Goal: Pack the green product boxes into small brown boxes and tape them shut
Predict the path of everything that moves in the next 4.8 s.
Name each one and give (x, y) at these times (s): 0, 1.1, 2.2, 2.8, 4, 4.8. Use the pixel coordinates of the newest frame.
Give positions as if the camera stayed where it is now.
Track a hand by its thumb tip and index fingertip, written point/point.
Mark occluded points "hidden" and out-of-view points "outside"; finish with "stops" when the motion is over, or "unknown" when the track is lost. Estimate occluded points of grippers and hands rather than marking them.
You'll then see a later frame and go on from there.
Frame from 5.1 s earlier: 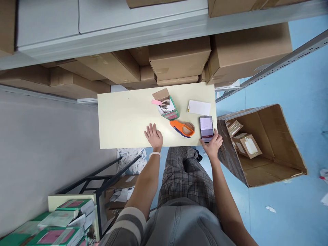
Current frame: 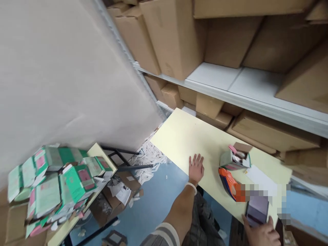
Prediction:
right hand: (239, 216)/(260, 209) (248, 214)/(272, 222) (256, 209)/(274, 209) (265, 224)/(276, 220) (267, 224)/(275, 219) (267, 225)/(274, 219)

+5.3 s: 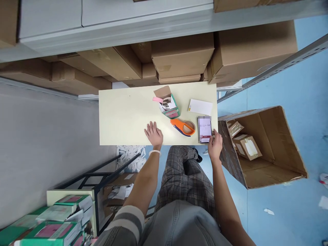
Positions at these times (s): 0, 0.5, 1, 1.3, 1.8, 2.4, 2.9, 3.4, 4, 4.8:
right hand: (212, 137)/(214, 129) (212, 137)/(214, 129) (211, 137)/(213, 129) (211, 137)/(213, 129) (211, 137)/(213, 129) (211, 137)/(213, 129) (211, 137)/(213, 129) (211, 137)/(213, 129) (206, 131)/(215, 122) (162, 110)/(172, 95)

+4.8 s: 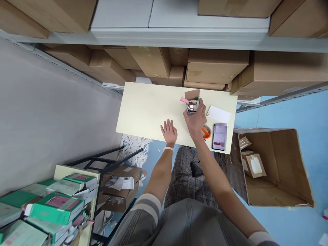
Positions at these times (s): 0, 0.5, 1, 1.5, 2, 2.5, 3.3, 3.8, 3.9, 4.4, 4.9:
small green and white product box: (192, 105) (178, 105) (169, 113) (170, 116) (171, 115) (170, 116) (173, 115) (174, 113) (172, 113) (172, 116) (168, 116)
left hand: (174, 128)/(172, 121) (164, 120)/(166, 116) (163, 118)/(164, 113) (155, 112)/(163, 116) (158, 116)/(159, 114) (160, 116)/(163, 116) (166, 118)/(167, 118) unknown
right hand: (188, 111)/(200, 99) (176, 114)/(184, 101) (164, 121)/(172, 107) (161, 122)/(173, 109) (169, 119)/(175, 110) (168, 120)/(172, 112) (172, 119)/(177, 113) (172, 120)/(176, 115) (172, 120)/(175, 114) (171, 121)/(176, 114) (173, 120)/(174, 112)

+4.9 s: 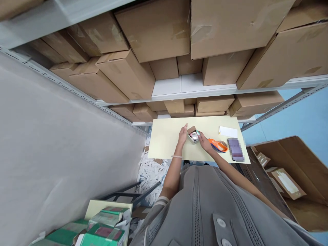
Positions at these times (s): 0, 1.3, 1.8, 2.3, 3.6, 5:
small green and white product box: (193, 135) (181, 133) (158, 127) stops
left hand: (185, 128)/(188, 124) (178, 132)/(176, 129) unknown

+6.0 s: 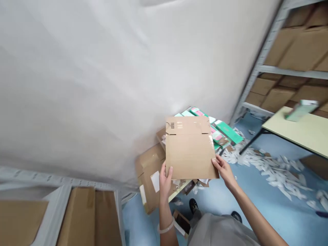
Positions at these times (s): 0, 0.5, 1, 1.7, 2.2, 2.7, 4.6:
small brown folding cardboard box: (190, 148) outside outside outside outside outside outside
left hand: (171, 168)/(167, 161) (294, 161)/(284, 153) outside outside outside outside outside
right hand: (213, 160)/(209, 155) outside outside outside outside outside outside

